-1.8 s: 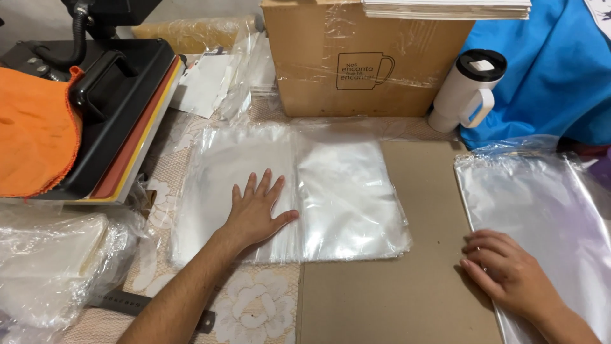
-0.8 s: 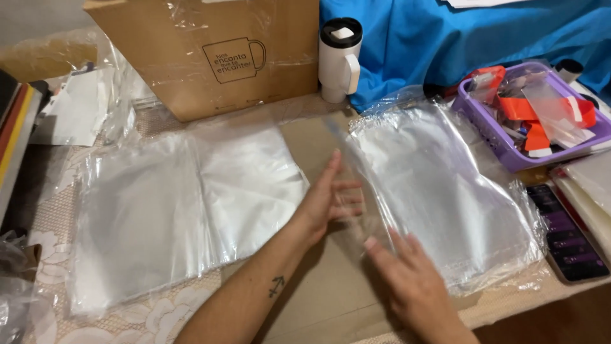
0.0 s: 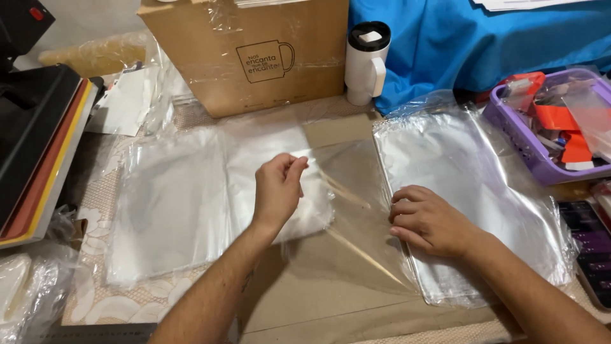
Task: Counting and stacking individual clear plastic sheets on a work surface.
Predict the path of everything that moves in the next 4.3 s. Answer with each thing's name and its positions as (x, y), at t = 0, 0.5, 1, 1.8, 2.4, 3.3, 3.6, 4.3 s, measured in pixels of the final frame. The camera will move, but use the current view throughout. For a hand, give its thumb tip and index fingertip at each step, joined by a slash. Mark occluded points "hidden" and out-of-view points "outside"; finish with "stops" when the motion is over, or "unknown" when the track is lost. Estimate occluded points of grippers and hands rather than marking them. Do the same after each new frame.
clear plastic sheet: (368, 210) (262, 159) (219, 191) (221, 198) (221, 198) (221, 198) (221, 198) hidden
clear plastic sheet: hidden hidden (430, 190) (430, 190) (447, 199) (354, 220) (347, 210) (224, 181)
left hand: (303, 159)/(305, 170) (139, 96)/(143, 95) (120, 177)/(123, 174) (373, 276)/(376, 229) (412, 280)/(416, 232) (292, 166)/(298, 176) (303, 140)/(305, 142) (120, 148)/(126, 148)
right hand: (387, 230)/(397, 233) (393, 220)/(408, 230) (387, 216)/(407, 232) (452, 248)/(506, 230) (453, 259)/(494, 243) (369, 224)/(377, 229) (368, 227)/(389, 233) (385, 216)/(406, 228)

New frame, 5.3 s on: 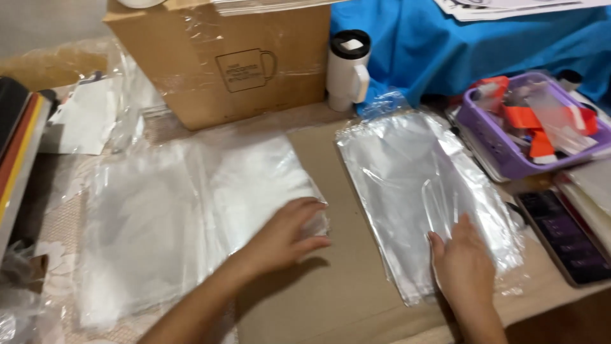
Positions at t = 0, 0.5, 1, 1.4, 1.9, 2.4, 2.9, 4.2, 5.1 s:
clear plastic sheet: (425, 201) (423, 213) (332, 221) (314, 180) (217, 201) (202, 217) stops
clear plastic sheet: hidden hidden hidden hidden hidden (417, 198) (417, 198) (439, 202) (401, 207)
left hand: (328, 244)/(326, 208) (323, 175)/(327, 182) (255, 184)/(266, 194) (261, 92)/(260, 104) (90, 171)/(108, 172) (93, 208)/(104, 210) (142, 197)/(94, 176) (411, 290)/(405, 238) (310, 198)/(307, 196)
right hand: (432, 237)/(466, 216) (363, 277)/(342, 252) (354, 219)/(363, 225) (362, 217)/(378, 223) (370, 212)/(388, 223) (356, 211)/(378, 226) (419, 250)/(468, 220) (429, 254)/(448, 233) (394, 173)/(391, 159)

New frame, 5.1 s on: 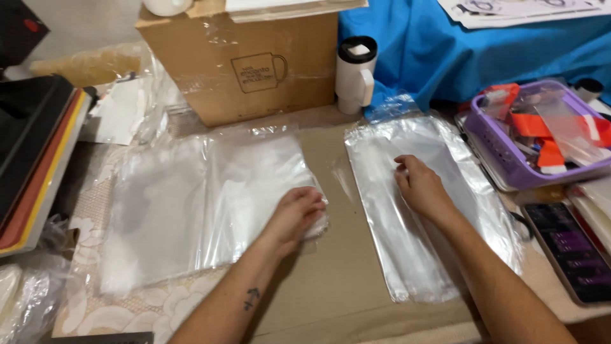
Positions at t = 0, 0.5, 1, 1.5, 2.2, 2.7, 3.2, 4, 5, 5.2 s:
clear plastic sheet: (401, 205) (394, 203) (405, 205) (410, 201) (412, 198) (355, 198) (273, 160) (214, 202) (194, 197) (194, 198)
left hand: (316, 193)/(314, 191) (370, 203)/(342, 210) (381, 209)/(337, 210) (378, 190)/(357, 199) (385, 179)/(345, 173) (322, 137)/(321, 142) (208, 93)/(207, 96) (123, 192)/(125, 196) (265, 259)/(263, 234) (261, 259)/(261, 237)
right hand: (400, 174)/(398, 160) (367, 186)/(362, 187) (391, 180)/(388, 190) (395, 177)/(388, 184) (390, 162)/(385, 176) (361, 215)/(367, 223) (373, 206)/(394, 220) (356, 221)/(364, 228) (318, 229)/(320, 228) (318, 228)/(321, 224)

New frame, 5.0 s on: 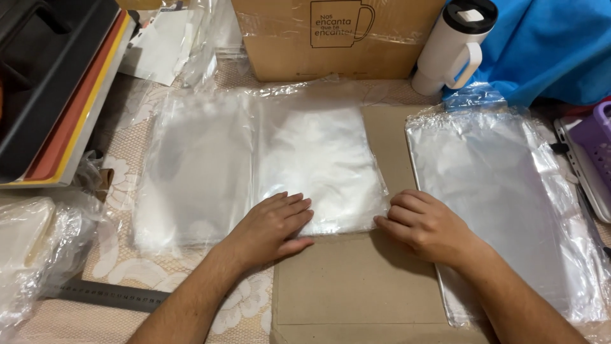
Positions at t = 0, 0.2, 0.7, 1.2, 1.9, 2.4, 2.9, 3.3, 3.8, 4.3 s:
clear plastic sheet: (260, 164) (260, 166) (255, 166) (252, 167) (254, 170) (249, 167) (251, 163) (253, 160) (254, 166) (247, 168)
left hand: (312, 243)/(312, 214) (310, 243)/(311, 218) (302, 240)/(311, 228) (303, 247)/(308, 229) (299, 240)/(306, 232) (269, 115)/(270, 90) (254, 126)/(249, 109) (194, 123)/(178, 109) (144, 159)/(131, 152) (145, 179)/(139, 165)
right hand: (382, 224)/(382, 221) (380, 222)/(383, 217) (369, 231)/(361, 221) (361, 226)/(352, 213) (360, 230)/(353, 216) (272, 110)/(260, 93) (265, 126)/(276, 105) (298, 111)/(325, 93) (227, 251)/(222, 199) (188, 249)/(192, 209)

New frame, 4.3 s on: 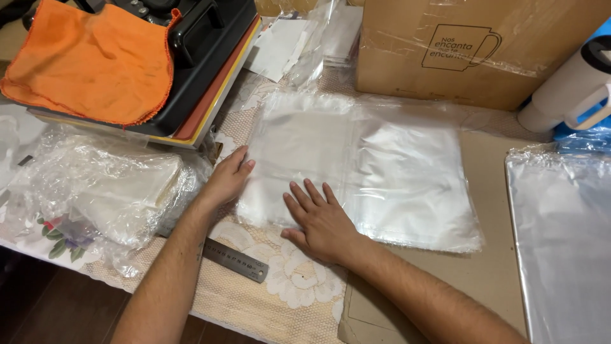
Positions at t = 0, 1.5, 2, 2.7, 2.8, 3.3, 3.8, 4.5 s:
clear plastic sheet: (353, 172) (369, 178) (369, 178) (369, 178) (369, 178) (369, 178) hidden hidden
clear plastic sheet: (563, 239) (563, 239) outside (546, 260) (518, 258) (470, 235) (360, 146) (349, 173)
left hand: (253, 163)/(247, 149) (458, 283)/(480, 239) outside/(564, 312) (519, 220)/(495, 214) (483, 215)/(479, 218) (419, 167)/(423, 174) (276, 69)/(283, 57) (269, 144)/(253, 112)
right hand: (279, 233)/(285, 198) (570, 310)/outside (587, 339)/outside (479, 342)/(484, 321) outside (502, 270)/(516, 285) (520, 233)/(525, 249) (471, 217)/(479, 203)

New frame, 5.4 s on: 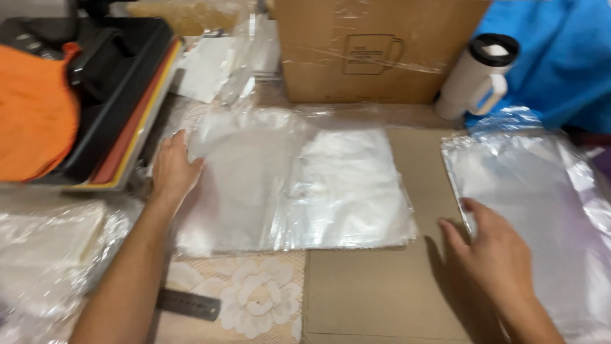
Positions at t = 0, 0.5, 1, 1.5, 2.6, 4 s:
clear plastic sheet: (530, 220) (540, 232) (539, 233) (475, 227) (316, 138) (297, 185)
left hand: (202, 159)/(184, 134) (498, 316)/(507, 266) (511, 292)/(507, 251) (406, 171)/(404, 186) (218, 24)/(225, 39) (326, 207)/(328, 176)
right hand: (446, 224)/(465, 202) (518, 282)/(588, 285) (549, 289)/(559, 265) (440, 319)/(424, 308) (487, 229)/(501, 246) (513, 256)/(578, 241)

